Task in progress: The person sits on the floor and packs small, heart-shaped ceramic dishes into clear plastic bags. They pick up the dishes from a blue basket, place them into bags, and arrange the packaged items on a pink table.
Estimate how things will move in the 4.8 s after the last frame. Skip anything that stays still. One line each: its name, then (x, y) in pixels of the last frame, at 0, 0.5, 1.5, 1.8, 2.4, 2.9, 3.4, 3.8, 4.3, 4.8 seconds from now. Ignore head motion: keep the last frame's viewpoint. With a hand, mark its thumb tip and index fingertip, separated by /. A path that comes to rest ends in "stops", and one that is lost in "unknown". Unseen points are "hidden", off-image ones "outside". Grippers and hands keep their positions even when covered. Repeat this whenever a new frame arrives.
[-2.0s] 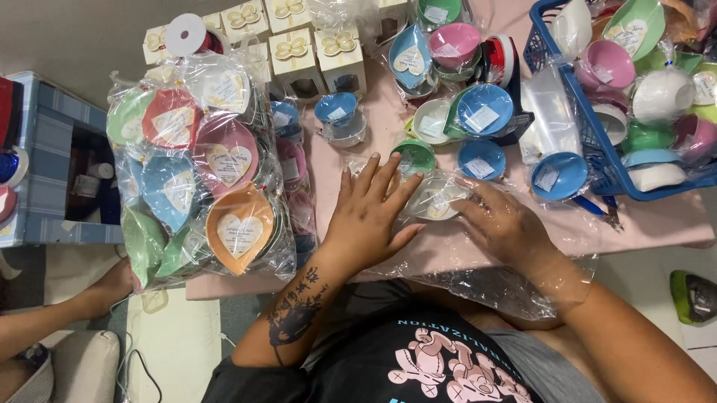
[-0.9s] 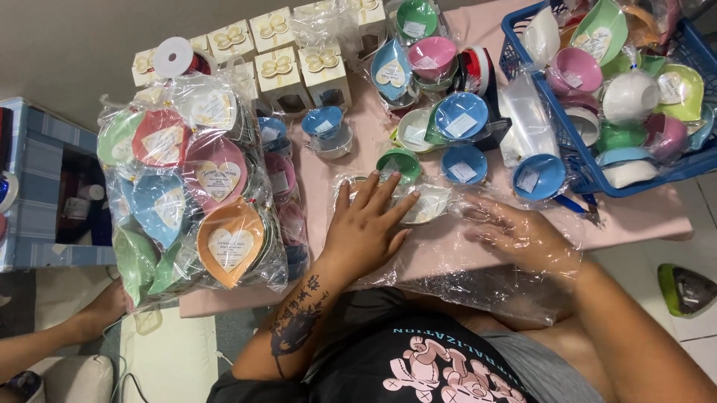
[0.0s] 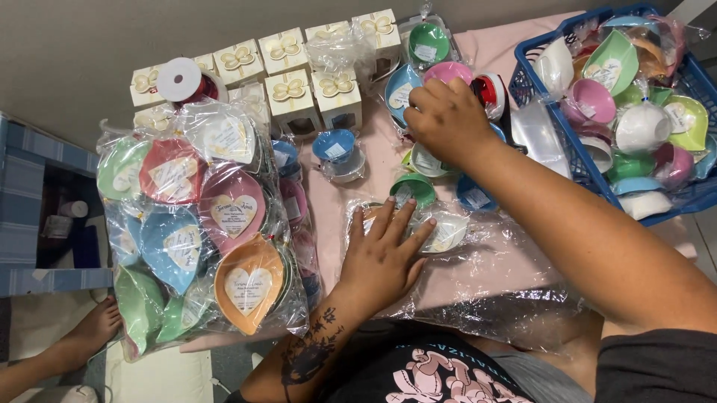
clear plastic bag: (459, 263) (459, 263) (459, 263) (469, 276) (460, 271) (467, 270) (458, 270) (460, 276) stops
blue leaf-shaped dish: (402, 93) (453, 146) (609, 292) (599, 294) (505, 268) (466, 248) (440, 245) (437, 252) (433, 237) (430, 230)
left hand: (427, 260)/(431, 220) (428, 260)/(433, 216) (457, 292)/(472, 266) (494, 336)/(511, 314) (494, 339)/(499, 333) (491, 342)/(489, 343) (483, 343)/(487, 349) (480, 342)/(485, 349) (486, 350)/(488, 357) (495, 347)/(499, 312)
right hand: (420, 113)/(420, 118) (461, 166)/(471, 165) (632, 307)/(645, 293) (636, 295)/(646, 296) (540, 265)/(538, 258) (506, 247)/(500, 241) (476, 260)/(502, 252) (469, 284)/(453, 267) (444, 254)/(432, 237) (469, 259)/(452, 247)

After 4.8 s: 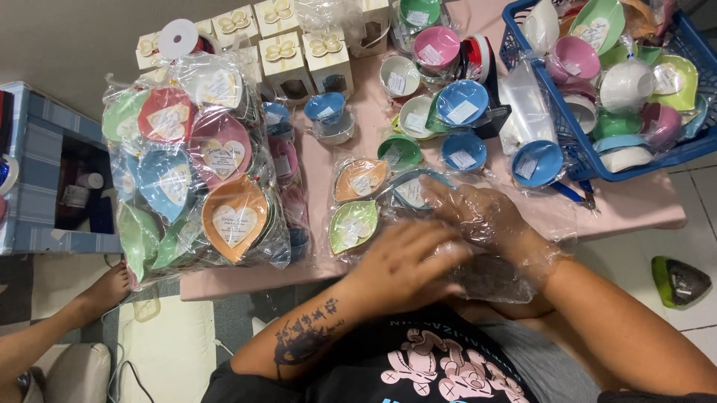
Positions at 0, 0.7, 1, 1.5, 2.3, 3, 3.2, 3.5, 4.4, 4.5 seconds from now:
blue leaf-shaped dish: hidden hidden hidden hidden hidden outside (657, 118) (597, 109) (627, 252) (588, 254)
lime green leaf-shaped dish: (671, 81) (671, 81) (671, 81) (671, 81) (650, 81) outside (614, 75) (513, 135) stops
left hand: (466, 286)/(470, 251) (414, 200)/(416, 161) (427, 207)/(431, 158) (432, 208)/(434, 162) (429, 209)/(431, 165) (432, 207)/(432, 163) stops
right hand: (454, 217)/(438, 208) (481, 223)/(464, 202) (516, 231)/(498, 206) outside (650, 103)/(659, 97) outside (646, 93)/(661, 78) (576, 126)/(592, 79) (627, 249)/(638, 222) (604, 253)/(593, 219)

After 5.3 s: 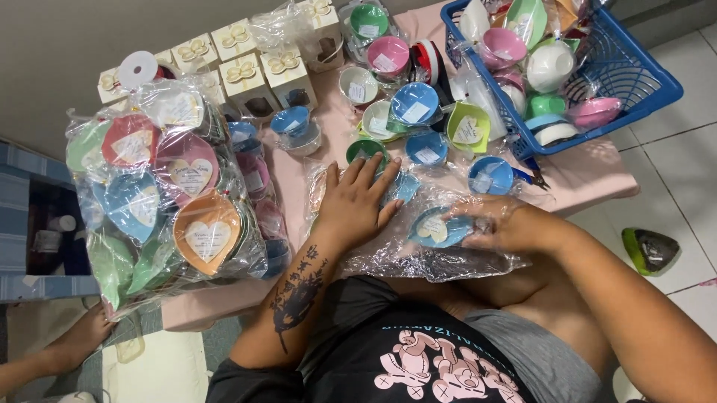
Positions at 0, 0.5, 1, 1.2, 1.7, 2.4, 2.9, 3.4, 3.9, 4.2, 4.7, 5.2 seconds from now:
blue leaf-shaped dish: (440, 227) (410, 229) (387, 236) (378, 237) (380, 237) (386, 237) (386, 237) (386, 237) (386, 237) (386, 237) (386, 237) hidden
lime green leaf-shaped dish: (468, 128) (468, 128) (468, 128) (468, 128) (468, 128) (468, 128) (461, 136) (594, 203) (473, 225) (444, 235) (439, 229) (401, 236)
left hand: (399, 199)/(397, 160) (359, 202)/(378, 165) (365, 225)/(365, 184) (382, 244)/(375, 189) (379, 218)/(389, 186) (379, 217)/(387, 184) (378, 217)/(386, 185) (379, 217)/(386, 184) (378, 216)/(386, 186) (377, 216)/(388, 186) (369, 211)/(384, 187) (372, 212)/(386, 189)
right hand: (455, 244)/(443, 213) (445, 248)/(415, 220) (438, 231)/(409, 212) (429, 246)/(401, 224) (415, 241)/(386, 222) (589, 132)/(561, 134) (472, 127)/(472, 113) (643, 202)/(651, 208) (493, 218)/(496, 197) (475, 227)/(460, 207) (471, 240)/(459, 217) (422, 246)/(422, 227)

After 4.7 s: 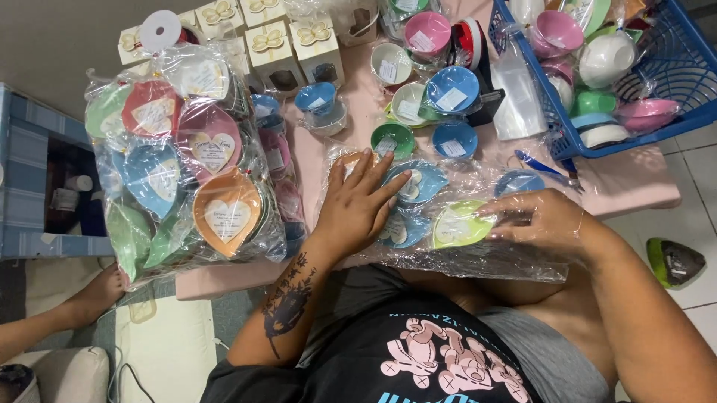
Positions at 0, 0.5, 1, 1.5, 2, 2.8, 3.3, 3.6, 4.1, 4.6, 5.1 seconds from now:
lime green leaf-shaped dish: (463, 224) (425, 229) (405, 231) (399, 229) (391, 229) (401, 234) stops
mint green leaf-shaped dish: (594, 10) (594, 10) (594, 10) (594, 10) (594, 10) (594, 10) (594, 10) (594, 10) (594, 10) (594, 10) (576, 1)
left hand: (393, 200)/(411, 176) (396, 201)/(413, 178) (394, 201)/(411, 179) (406, 277)/(407, 270) (400, 261)/(400, 264) (402, 204)/(413, 176) (419, 206)/(432, 173) (421, 212)/(431, 171) stops
right hand: (497, 239)/(486, 214) (447, 242)/(448, 221) (426, 243)/(424, 228) (429, 258)/(417, 229) (445, 258)/(412, 226) (431, 226)/(420, 196) (425, 248)/(424, 226) (452, 246)/(435, 227) (676, 94)/(641, 91) (596, 26)/(581, 11) (584, 24)/(609, 14)

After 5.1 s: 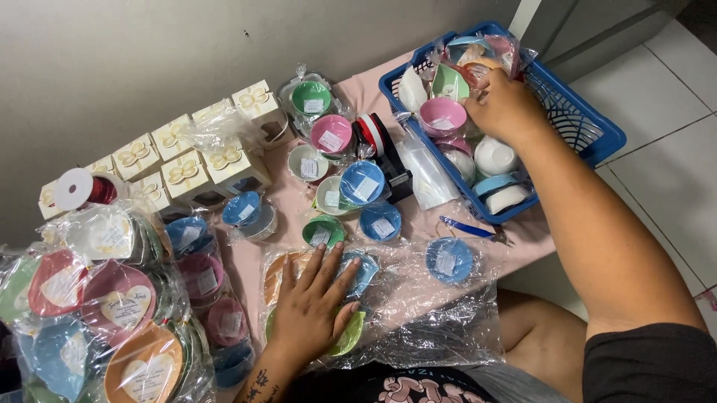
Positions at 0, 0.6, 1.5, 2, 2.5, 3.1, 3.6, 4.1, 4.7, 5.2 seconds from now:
mint green leaf-shaped dish: (450, 84) (458, 82) (553, 250) (469, 301) (393, 295) (364, 319) (359, 323) (356, 326) (358, 328) (336, 329)
left hand: (359, 303)/(358, 258) (358, 301)/(358, 255) (356, 301)/(357, 258) (358, 302)/(358, 261) (353, 301)/(356, 260) (344, 298)/(353, 263) (339, 320)/(340, 283) (345, 355)/(345, 351) (346, 354)/(341, 346) (348, 358)/(346, 359)
right hand: (462, 102)/(482, 88) (475, 93)/(477, 92) (574, 259)/(601, 236) (496, 303)/(480, 273) (419, 292)/(407, 269) (392, 335)/(374, 292) (381, 329)/(375, 304) (386, 299)/(369, 278) (391, 337)/(381, 311) (376, 326)/(356, 318)

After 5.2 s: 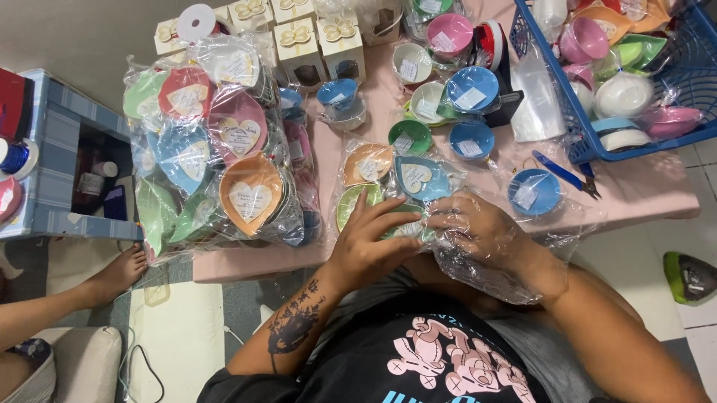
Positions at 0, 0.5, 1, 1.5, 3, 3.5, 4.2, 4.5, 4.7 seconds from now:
mint green leaf-shaped dish: (408, 224) (425, 227) (429, 225) hidden hidden hidden hidden hidden hidden
red leaf-shaped dish: (601, 0) (601, 0) (601, 0) (601, 0) (601, 0) (601, 0) outside outside outside
left hand: (420, 246)/(419, 246) (432, 223)/(429, 173) (446, 200)/(440, 158) (451, 200)/(446, 154) (438, 208)/(440, 158) (439, 210)/(440, 156) (440, 209)/(440, 157) stops
right hand: (443, 234)/(428, 220) (465, 213)/(472, 215) (472, 199)/(460, 184) (476, 237)/(472, 225) (668, 51)/(678, 60) (617, 19)/outside outside outside (633, 10)/outside

